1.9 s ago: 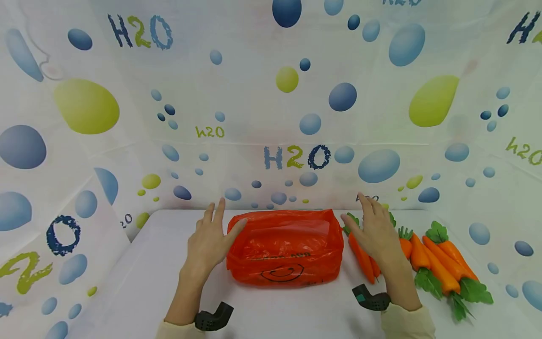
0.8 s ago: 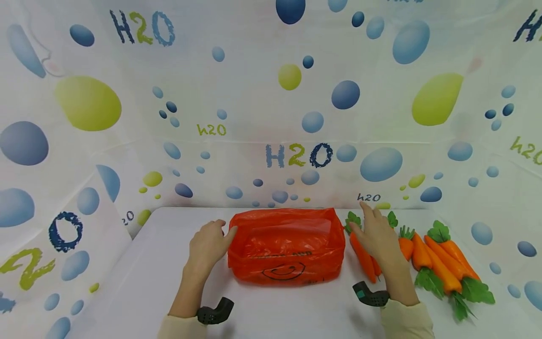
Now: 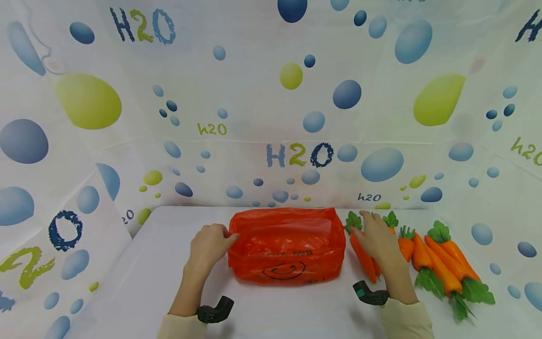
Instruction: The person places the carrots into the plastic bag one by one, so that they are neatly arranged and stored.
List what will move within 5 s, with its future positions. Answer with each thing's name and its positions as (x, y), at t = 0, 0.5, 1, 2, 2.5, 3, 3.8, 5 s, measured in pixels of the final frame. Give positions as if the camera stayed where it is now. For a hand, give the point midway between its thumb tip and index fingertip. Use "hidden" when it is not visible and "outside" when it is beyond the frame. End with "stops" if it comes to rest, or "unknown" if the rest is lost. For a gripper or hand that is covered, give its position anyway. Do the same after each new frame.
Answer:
carrot with broad leaves: (361, 250) (361, 250) (361, 250) (358, 249) (357, 247) (358, 241) (358, 218) (309, 216)
right hand: (350, 222) (352, 230) (354, 235) (349, 247) (348, 244) (348, 239) (352, 216) (302, 215)

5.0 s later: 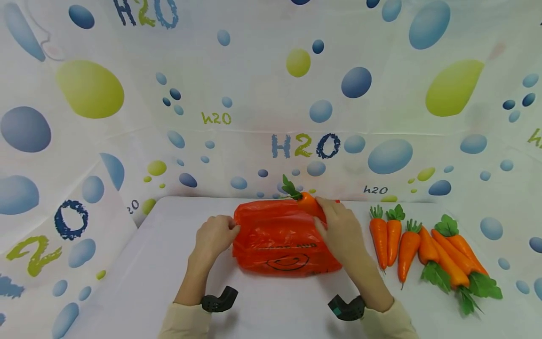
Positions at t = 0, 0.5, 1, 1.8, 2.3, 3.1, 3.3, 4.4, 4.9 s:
carrot with broad leaves: (316, 209) (298, 228) (292, 241) (288, 251) (285, 256) stops
right hand: (308, 208) (292, 229) (287, 243) (283, 253) (283, 251) (294, 230) (300, 225) (347, 199) (357, 202)

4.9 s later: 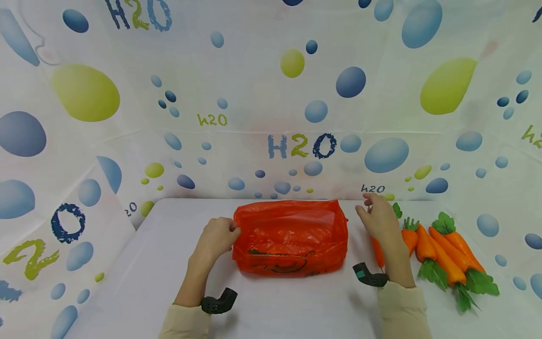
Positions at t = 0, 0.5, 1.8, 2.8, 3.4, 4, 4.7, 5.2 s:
carrot with spiky green stalks: (377, 248) (377, 248) (373, 239) (371, 237) (366, 237) (367, 213) (357, 192) (332, 191)
left hand: (231, 235) (230, 235) (227, 219) (231, 222) stops
right hand: (354, 201) (358, 206) (367, 221) (366, 227) (362, 228) (367, 200) (357, 180) (330, 183)

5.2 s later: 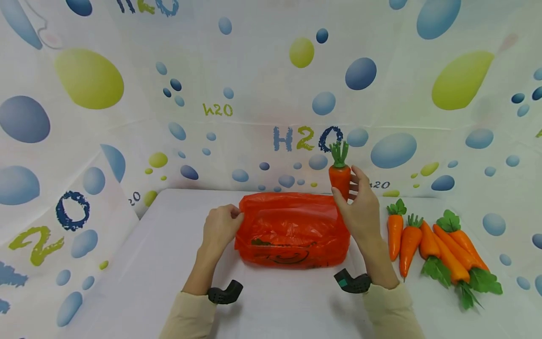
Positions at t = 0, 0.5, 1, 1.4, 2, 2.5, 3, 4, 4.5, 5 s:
carrot with spiky green stalks: (340, 186) (315, 196) (294, 219) (291, 225) (288, 233) (287, 241) (289, 242) stops
right hand: (336, 178) (308, 190) (283, 216) (279, 224) (279, 233) (279, 237) (282, 239) (284, 232) (296, 217) (312, 208)

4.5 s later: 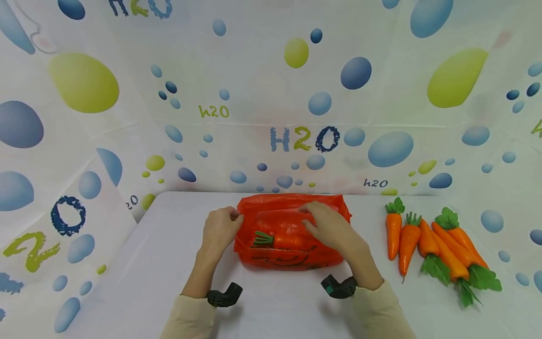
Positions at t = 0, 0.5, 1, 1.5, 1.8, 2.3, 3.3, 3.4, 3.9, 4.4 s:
small carrot with broad leaves: (393, 234) (393, 234) (393, 234) (393, 234) (393, 234) (393, 234) (391, 236) (391, 236) (384, 233) (381, 232)
right hand: (294, 217) (310, 208) (325, 201) (343, 196) (352, 195) (367, 199) (377, 220) (377, 221) stops

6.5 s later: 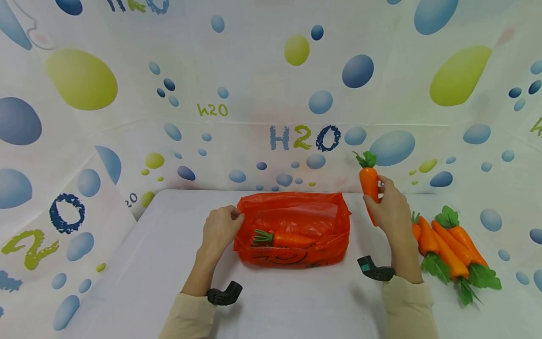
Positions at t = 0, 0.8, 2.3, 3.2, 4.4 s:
small carrot with broad leaves: (370, 191) (367, 185) (335, 182) (302, 203) (292, 224)
right hand: (367, 186) (362, 181) (330, 181) (297, 205) (289, 225)

